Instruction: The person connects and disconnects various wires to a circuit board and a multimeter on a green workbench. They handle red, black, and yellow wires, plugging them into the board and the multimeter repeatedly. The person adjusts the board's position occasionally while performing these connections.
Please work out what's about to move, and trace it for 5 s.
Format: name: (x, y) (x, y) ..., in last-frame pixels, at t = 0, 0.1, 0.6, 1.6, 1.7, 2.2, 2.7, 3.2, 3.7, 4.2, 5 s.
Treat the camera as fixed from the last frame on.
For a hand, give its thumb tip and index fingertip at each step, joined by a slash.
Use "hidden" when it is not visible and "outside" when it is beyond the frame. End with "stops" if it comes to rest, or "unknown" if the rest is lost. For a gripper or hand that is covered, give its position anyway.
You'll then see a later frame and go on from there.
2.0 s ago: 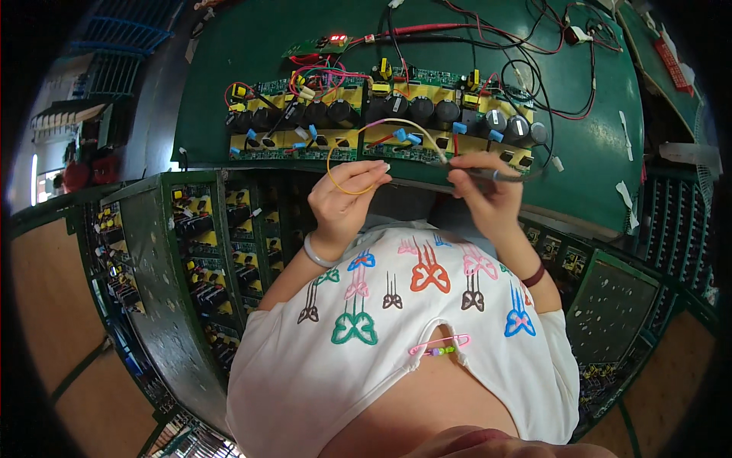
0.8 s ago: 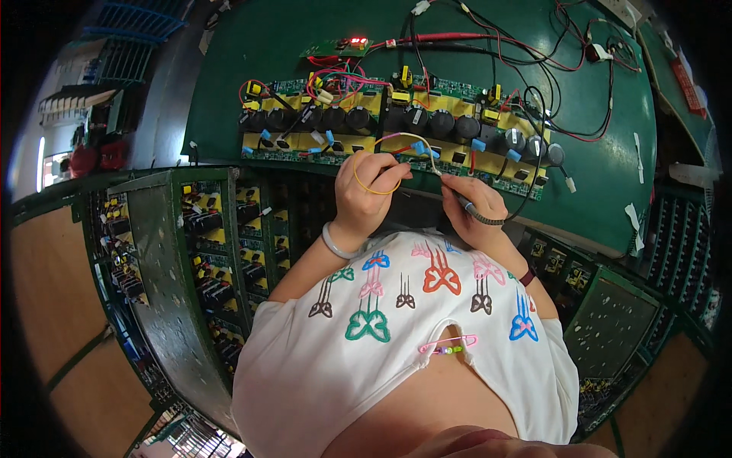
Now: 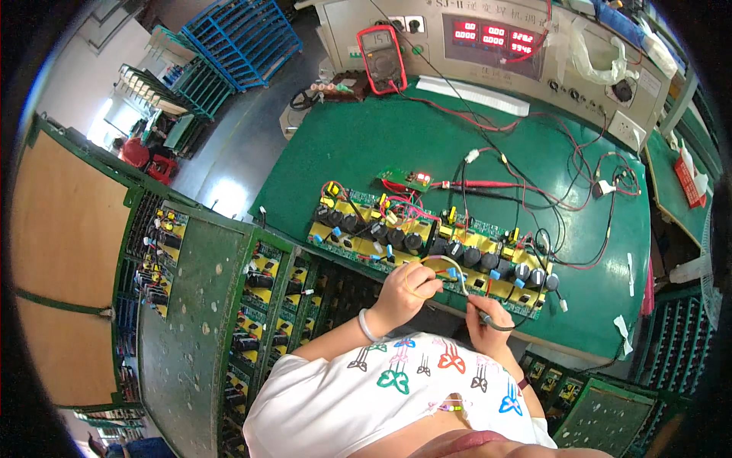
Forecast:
grey test probe with black cable: (484, 317) (495, 318) (498, 319) (527, 310) (545, 275) (528, 208) (521, 210) (518, 212) (511, 212) (508, 213) (506, 208)
yellow and white clip wire: (428, 259) (436, 258) (434, 257) (458, 251) (466, 248) (462, 225) (462, 231) (458, 238) (443, 225) (440, 225) (445, 234)
right hand: (470, 304)/(474, 296) (481, 305)/(485, 299) (483, 305)/(488, 299) (508, 295)/(510, 290) (531, 268)/(532, 263) (510, 214)/(514, 215) (507, 218)/(514, 218) (506, 220)/(512, 220) (497, 216)/(497, 216) (494, 218)/(495, 216) (495, 211)/(497, 211)

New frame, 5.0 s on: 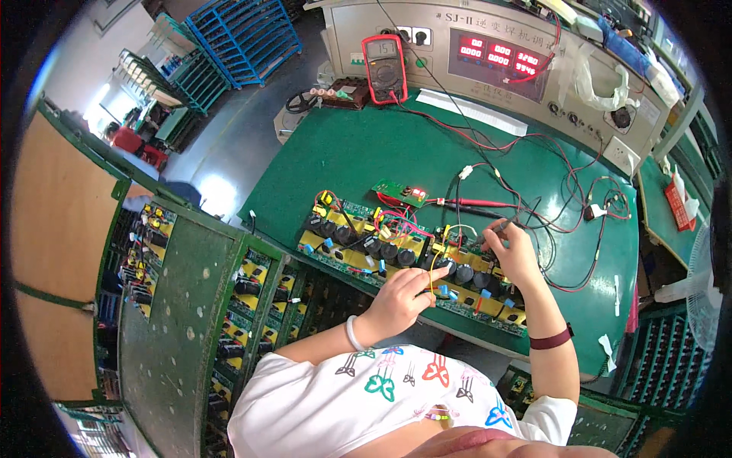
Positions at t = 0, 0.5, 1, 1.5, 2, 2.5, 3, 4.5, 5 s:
grey test probe with black cable: (499, 229) (490, 220) (533, 217) (608, 232) (592, 201) hidden hidden hidden hidden
yellow and white clip wire: (437, 252) (442, 251) (458, 242) (595, 306) hidden hidden hidden hidden hidden
red and black power lead with white plug: (467, 171) (467, 171) (467, 171) (467, 171) (467, 171) (467, 171) hidden (461, 201) (443, 235)
left hand: (429, 303)/(426, 300) (430, 303)/(428, 297) (436, 308)/(432, 300) (534, 384)/(554, 371) (450, 335)/(465, 328) (421, 237)/(433, 223) (435, 233)/(438, 229) (362, 219)/(364, 215) (360, 220)/(364, 217)
right hand: (488, 232)/(490, 231) (481, 225)/(485, 223) (522, 218)/(519, 221) (604, 240)/(605, 237) (584, 203)/(593, 197) (562, 194)/(565, 174) (453, 161)/(474, 168) (482, 187)/(465, 181) (466, 218)/(449, 219)

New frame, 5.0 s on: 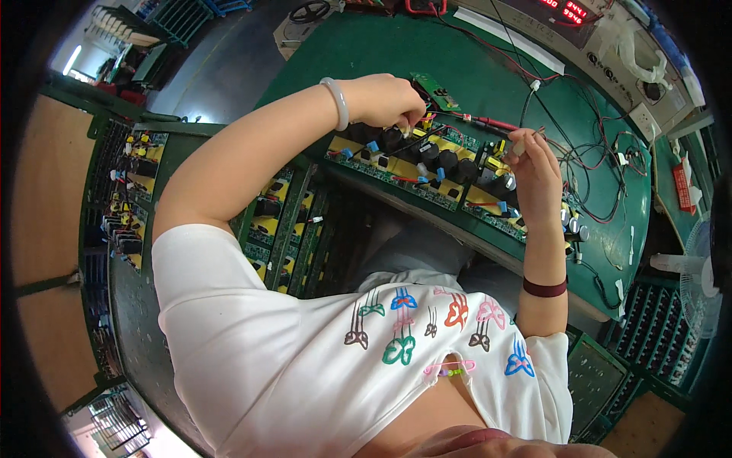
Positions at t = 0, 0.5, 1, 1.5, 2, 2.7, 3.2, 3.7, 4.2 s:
small green LED board with pink wires: (435, 93) (434, 64) (428, 66) stops
black cable with white connector: hidden (410, 146) (410, 146) (410, 146) (410, 146) (410, 146) (416, 141) (423, 135) (429, 130)
left hand: (402, 125)/(406, 122) (372, 76)/(383, 74) (407, 120)/(409, 117) (406, 114)/(411, 113) (405, 116)/(417, 107) (413, 114)/(419, 111) (415, 114)/(422, 111) (425, 125)/(425, 113) (442, 122)/(425, 122)
right hand: (531, 136)/(512, 134) (536, 143)/(518, 142) (533, 149)/(514, 148) (530, 149)/(515, 151) (528, 148)/(513, 151) (526, 150)/(511, 154) (526, 150)/(511, 153) (529, 146)/(513, 141) (541, 146)/(525, 139)

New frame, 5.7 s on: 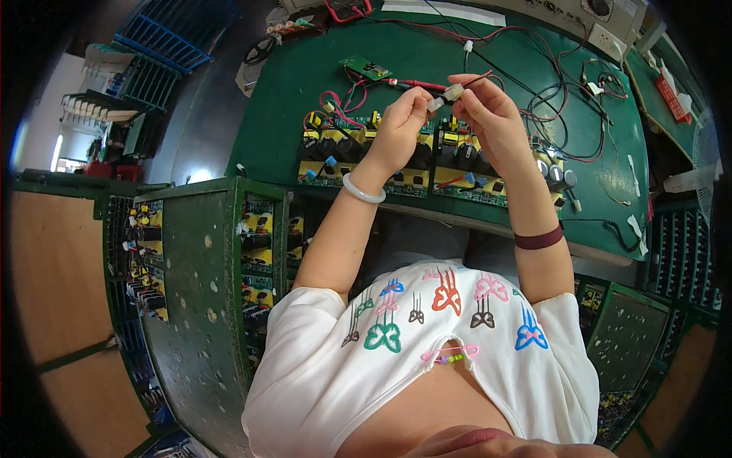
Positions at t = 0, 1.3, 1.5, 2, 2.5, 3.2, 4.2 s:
red and black power lead with white plug: (454, 92) (456, 100) (454, 100) (451, 105) (452, 101) (438, 54) (478, 103)
black cable with white connector: (428, 110) (434, 108) (434, 107) (435, 109) (434, 110) (401, 82) (425, 113)
black cable with white connector: (344, 132) (344, 132) (344, 132) (344, 132) (344, 132) (351, 139) (366, 159)
left hand: (425, 94)/(433, 111) (428, 94)/(430, 111) (426, 94)/(429, 110) (429, 95)/(432, 110) (440, 104)/(433, 108) (375, 170)/(365, 159) (369, 170)/(369, 159)
right hand: (463, 92)/(450, 79) (465, 100)/(453, 89) (460, 103)/(453, 90) (458, 107)/(451, 93) (462, 104)/(455, 90) (467, 74)/(470, 71) (504, 107)/(495, 101)

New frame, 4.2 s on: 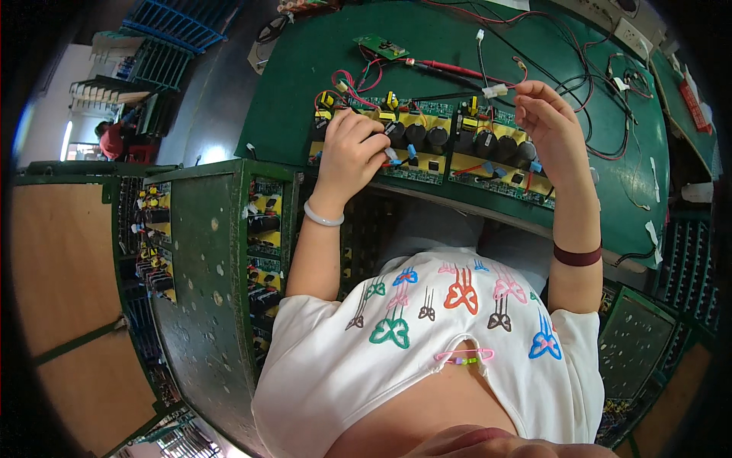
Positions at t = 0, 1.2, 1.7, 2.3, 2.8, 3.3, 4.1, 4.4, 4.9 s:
grey test probe with black cable: hidden hidden hidden hidden (664, 152) (638, 140) (465, 195) (457, 199) (453, 198)
yellow and white clip wire: (637, 167) hidden hidden hidden (649, 225) (556, 189) (377, 160) (374, 157) (376, 150)
red and black power lead with white plug: (500, 89) (502, 120) stops
black cable with white connector: (444, 96) (451, 114) stops
black cable with white connector: (380, 142) (312, 77) stops
left hand: (383, 153)/(384, 142) (408, 123)/(411, 103) (420, 184)/(427, 173) (454, 188)/(460, 179) (562, 245)/(593, 200) (464, 262)/(477, 256) (390, 185)/(385, 179) (393, 184)/(389, 178) (396, 184)/(393, 178)
right hand: (527, 95)/(518, 88) (640, 113)/(639, 108) (609, 81)/(613, 76) (633, 120)/(633, 110) (665, 161)/(662, 171) (646, 131)/(631, 116) (436, 195)/(441, 181) (433, 193)/(433, 180) (432, 193)/(431, 178)

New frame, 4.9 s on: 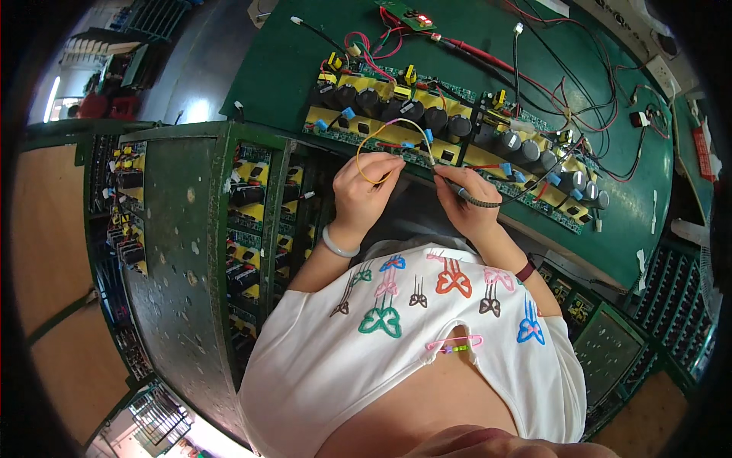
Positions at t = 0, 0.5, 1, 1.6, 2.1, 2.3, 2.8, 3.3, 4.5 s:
grey test probe with black cable: (460, 191) (459, 193) (466, 199) (482, 196) (476, 195) (478, 193) (499, 167) (514, 151) (550, 122)
yellow and white clip wire: (382, 126) (382, 130) (390, 130) (402, 130) (404, 130) (406, 129) (425, 108) (417, 94) (454, 114)
left hand: (399, 166)/(398, 160) (398, 168)/(396, 164) (401, 165)/(397, 162) (400, 165)/(400, 161) (401, 167)/(398, 163) (404, 165)/(401, 161) (423, 155)/(418, 151) (423, 137)/(424, 135) (411, 156)/(409, 154)
right hand: (437, 181)/(440, 167) (437, 181)/(439, 169) (446, 187)/(449, 177) (458, 181)/(464, 175) (456, 184)/(461, 176) (458, 182)/(461, 173) (483, 163)/(485, 157) (497, 145)/(493, 136) (544, 113)/(540, 108)

